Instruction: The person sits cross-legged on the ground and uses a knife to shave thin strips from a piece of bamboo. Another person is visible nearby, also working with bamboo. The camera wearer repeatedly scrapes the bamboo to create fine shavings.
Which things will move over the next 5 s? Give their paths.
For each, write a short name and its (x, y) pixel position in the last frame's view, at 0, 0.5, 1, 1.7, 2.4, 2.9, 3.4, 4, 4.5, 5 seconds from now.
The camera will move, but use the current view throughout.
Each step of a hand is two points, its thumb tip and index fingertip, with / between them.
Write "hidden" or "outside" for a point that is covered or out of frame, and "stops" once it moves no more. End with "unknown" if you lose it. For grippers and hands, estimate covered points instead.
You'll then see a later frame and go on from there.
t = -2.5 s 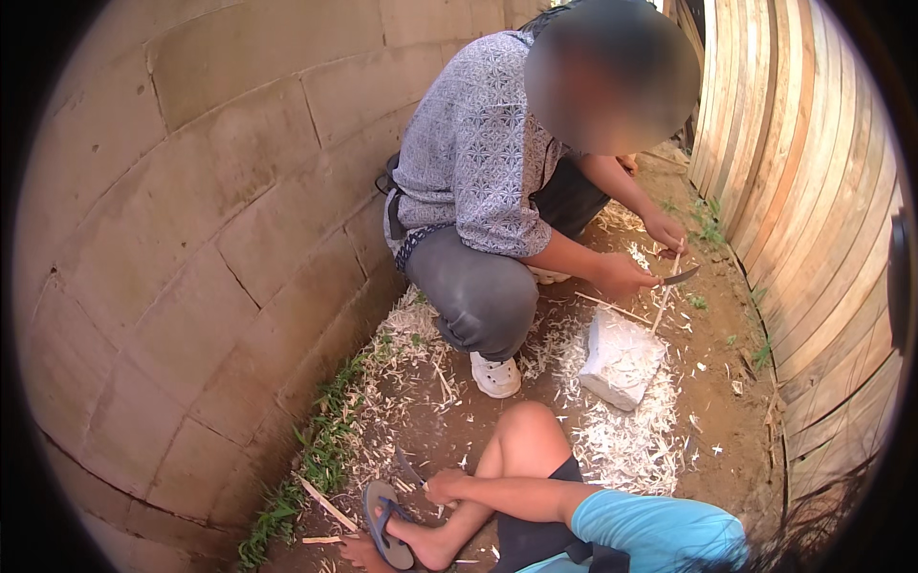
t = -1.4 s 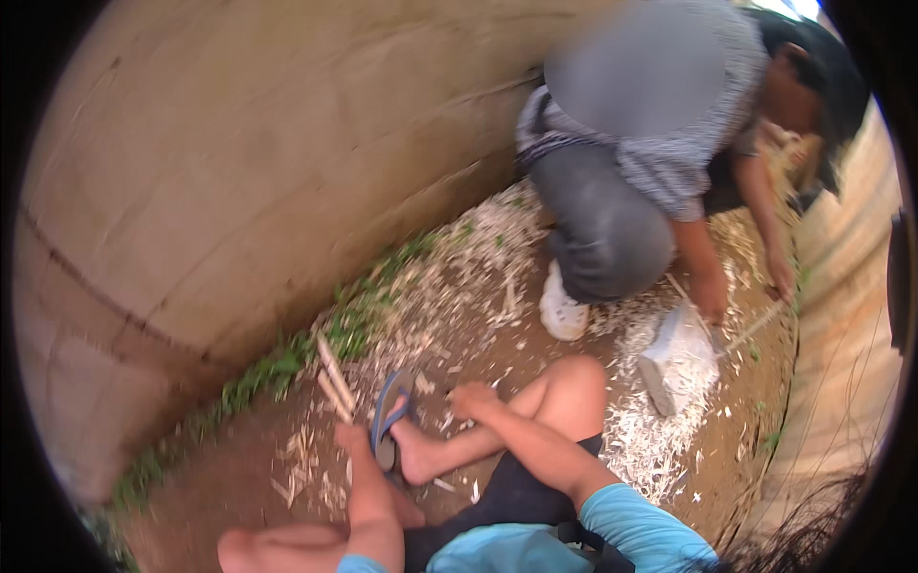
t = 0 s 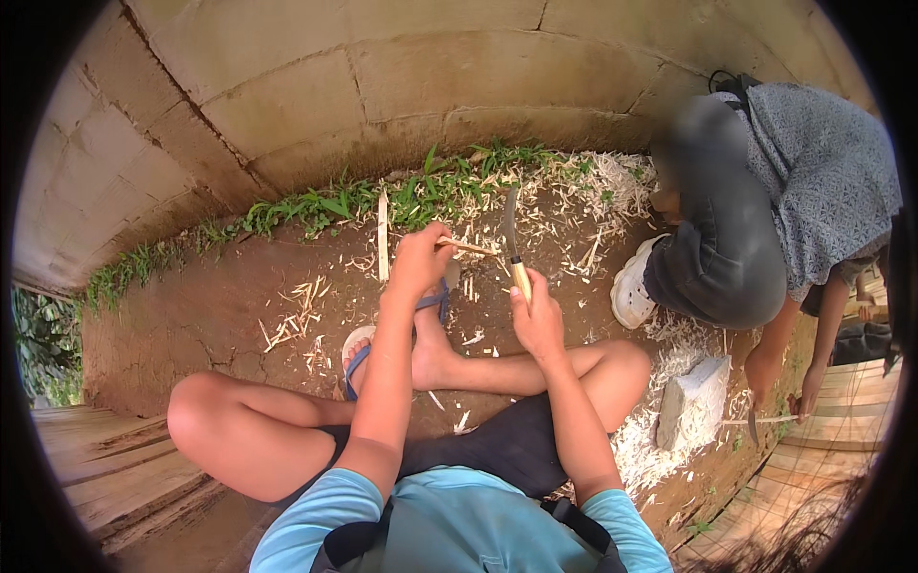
curved knife with wooden handle: (515, 256) (503, 286) (491, 291) (490, 290) (517, 264) (478, 274) (483, 273) (491, 287) (527, 247) (500, 267)
left hand: (453, 247)/(448, 239) (461, 247)/(453, 239) (447, 236)/(443, 238) (451, 226)/(444, 237) (467, 245)/(461, 243) (449, 241)/(449, 241) (453, 250)/(453, 245) (443, 247)/(444, 241) (450, 232)/(447, 224) (460, 249)/(454, 246)
right hand: (515, 288)/(526, 273) (503, 310)/(518, 296) (489, 320)/(498, 318) (488, 318)/(496, 319) (510, 296)/(522, 294) (472, 310)/(490, 304) (493, 306)/(500, 297) (500, 298)/(508, 300) (520, 269)/(533, 272) (511, 287)/(523, 286)

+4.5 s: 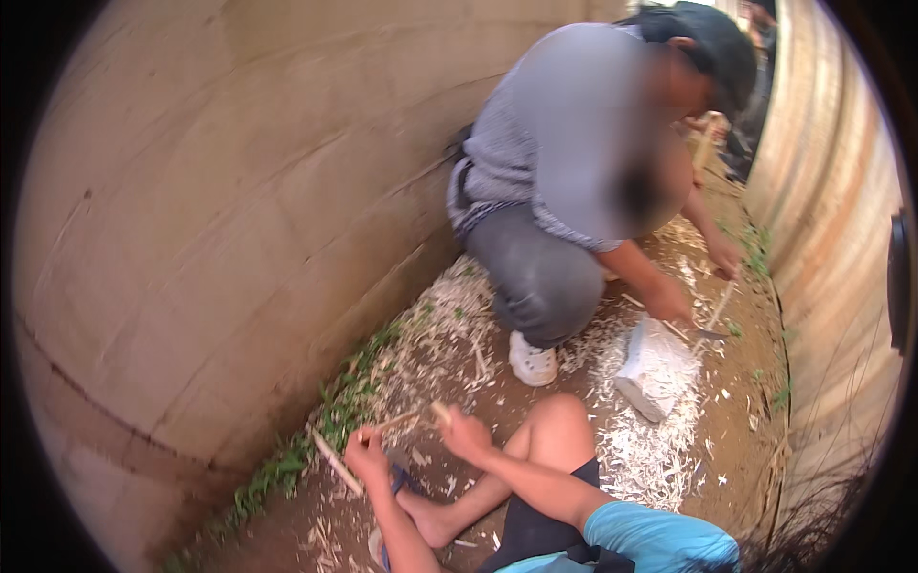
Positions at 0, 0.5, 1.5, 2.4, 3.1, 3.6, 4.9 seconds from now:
curved knife with wooden handle: (433, 404) (424, 432) (443, 440) (444, 435) (435, 440) (442, 443) (454, 414)
short bamboo piece: (394, 421) (404, 437) (400, 427) (411, 431) stops
left hand: (376, 434)/(370, 430) (393, 439)/(389, 440) (396, 423)/(394, 425) (400, 423)/(405, 430) (388, 446)/(383, 442) (391, 448)/(384, 439) (395, 447)/(386, 441)
right hand: (440, 422)/(452, 415) (439, 439)/(450, 431) (451, 456)/(465, 450) (451, 457)/(461, 442) (452, 454)/(456, 442) (456, 463)/(468, 451) (445, 437)/(454, 429)

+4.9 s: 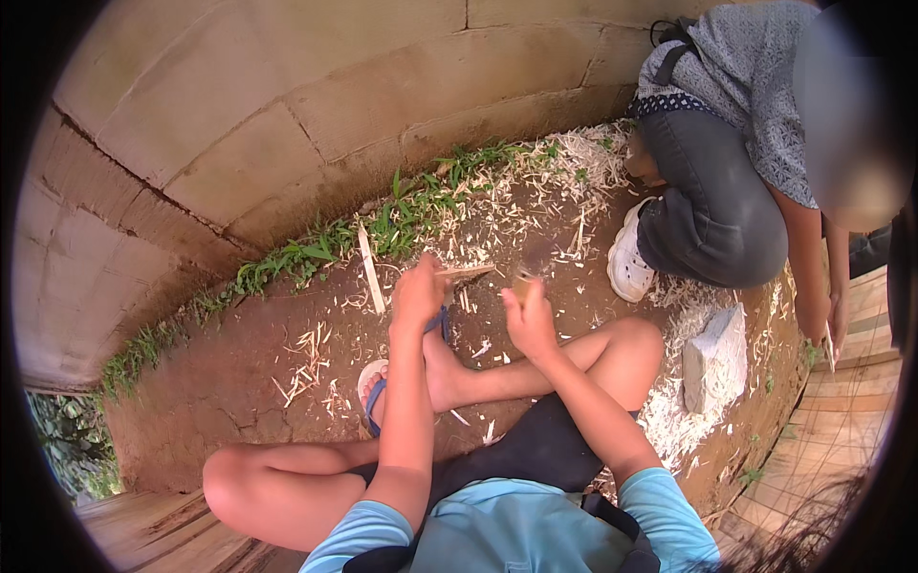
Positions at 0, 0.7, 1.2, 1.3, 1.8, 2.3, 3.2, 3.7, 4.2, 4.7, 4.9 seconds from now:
curved knife with wooden handle: (528, 272) (471, 303) (479, 293) (480, 291) (486, 268) (499, 265) (565, 293) (490, 293) (506, 264) (533, 226) (537, 286)
short bamboo piece: (462, 272) (445, 291) (443, 272) (445, 268) (456, 270) (461, 276) (464, 277) (457, 277) (463, 280) stops
left hand: (441, 278)/(433, 266) (418, 321)/(400, 315) (415, 278)/(409, 276) (426, 265)/(420, 263) (438, 258)/(443, 258) (448, 264)/(450, 263) (466, 273)/(467, 269) (452, 274)/(444, 266) (461, 276)/(448, 272) (460, 285)/(452, 278) (466, 283)/(457, 279)
right hand: (507, 293)/(518, 288) (480, 329)/(490, 321) (490, 323)/(496, 315) (489, 322)/(497, 313) (491, 296)/(502, 292) (505, 300)/(521, 298) (530, 297)/(542, 291) (506, 323)/(520, 316) (507, 298)/(521, 290) (516, 264)/(532, 254) (509, 294)/(525, 285)

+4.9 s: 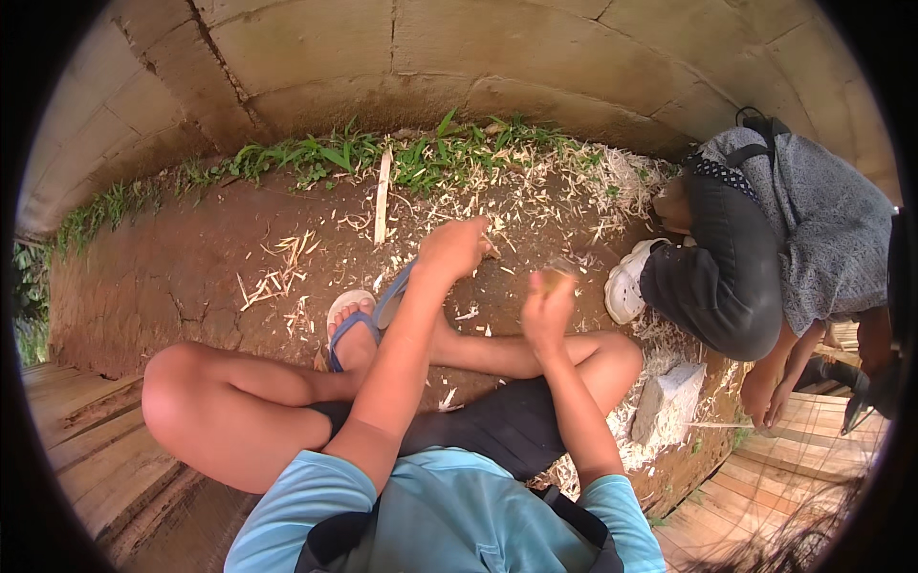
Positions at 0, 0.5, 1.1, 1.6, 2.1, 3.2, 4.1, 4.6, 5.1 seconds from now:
curved knife with wooden handle: (556, 276) (523, 265) (494, 272) (570, 153) (503, 238) (574, 233) (573, 259) (524, 268) (519, 270)
short bamboo piece: (488, 246) (486, 247) (476, 237) (467, 231) (460, 225) (495, 243) stops
left hand: (486, 246)/(477, 239) (486, 249)/(475, 238) (469, 227)/(453, 216) (476, 206)/(467, 200) (444, 199)/(438, 204) (476, 231)/(476, 223) (500, 239)/(499, 231) stops
right hand: (528, 274)/(544, 270) (512, 284)/(526, 277) (479, 295)/(492, 292) (553, 209)/(566, 201) (504, 261)/(508, 251) (560, 263)/(568, 256) (558, 279)/(571, 267) (529, 295)/(541, 289) (523, 299)/(536, 297)

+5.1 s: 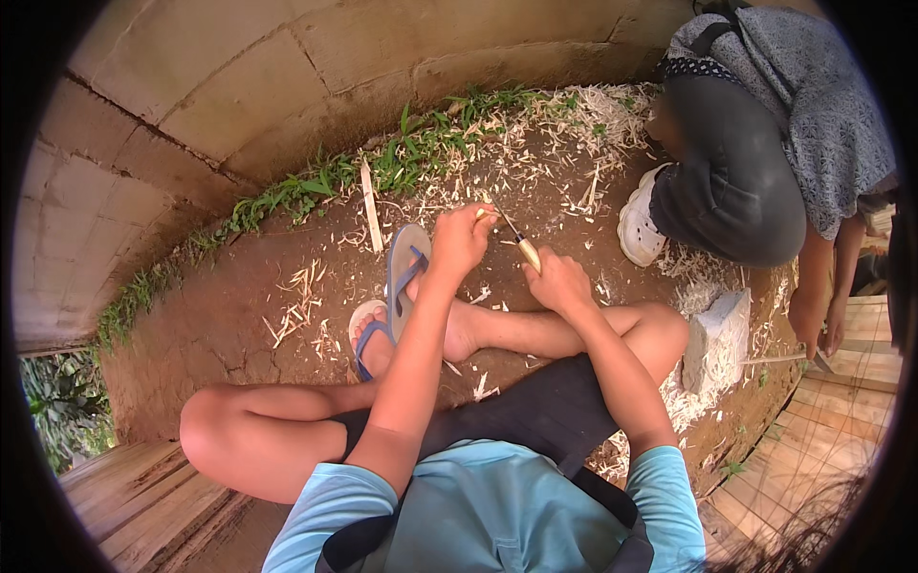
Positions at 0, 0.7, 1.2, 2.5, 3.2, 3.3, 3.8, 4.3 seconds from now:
curved knife with wooden handle: (519, 238) (580, 233) (501, 225) (490, 230) (477, 211) (505, 209) (546, 212) (512, 232)
short bamboo piece: (486, 216) (493, 217) (479, 218) (467, 215) (460, 212) (465, 210) stops
left hand: (491, 217)/(491, 209) (489, 220)/(487, 212) (470, 214)/(461, 214) (432, 220)/(431, 210) (440, 214)/(434, 208) (444, 212)/(442, 207) (465, 212)/(461, 211) (465, 211)/(462, 204)
right hand: (531, 267)/(546, 261) (532, 235)/(544, 226) (506, 255)/(523, 250) (494, 257)/(509, 254) (487, 237)/(498, 229) (500, 232)/(511, 215) (520, 229)/(530, 218) (518, 258)/(534, 249)

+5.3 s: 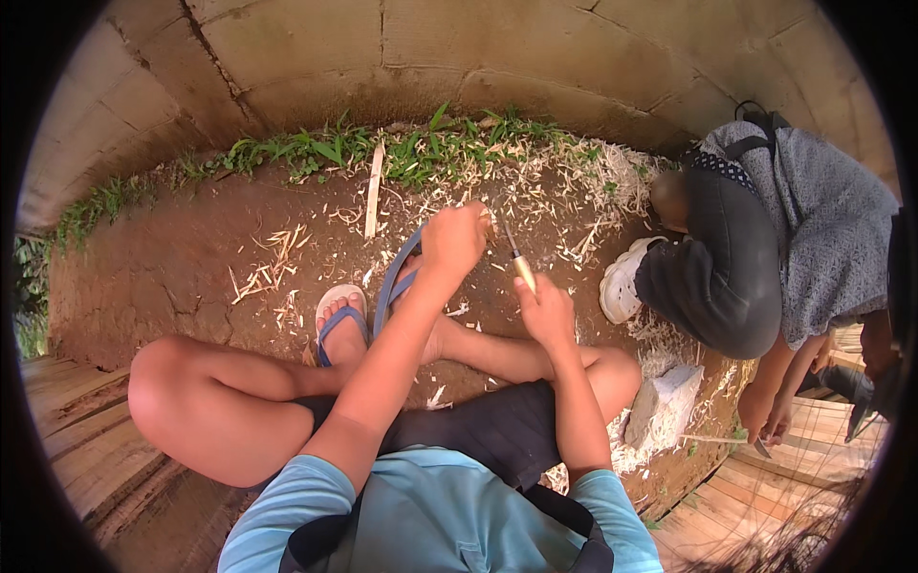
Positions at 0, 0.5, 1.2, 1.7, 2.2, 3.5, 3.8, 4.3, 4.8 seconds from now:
curved knife with wooden handle: (516, 255) (522, 236) (617, 291) (565, 210) (500, 241) (503, 250) (504, 247) (503, 256) (510, 268)
right hand: (520, 280)/(533, 287) (520, 266)/(528, 268) (549, 266)/(553, 262) (552, 259)/(545, 266) (504, 276)/(515, 273) (505, 280)/(518, 276) (509, 264)/(516, 255) (501, 276)/(516, 274) (506, 278)/(523, 278)

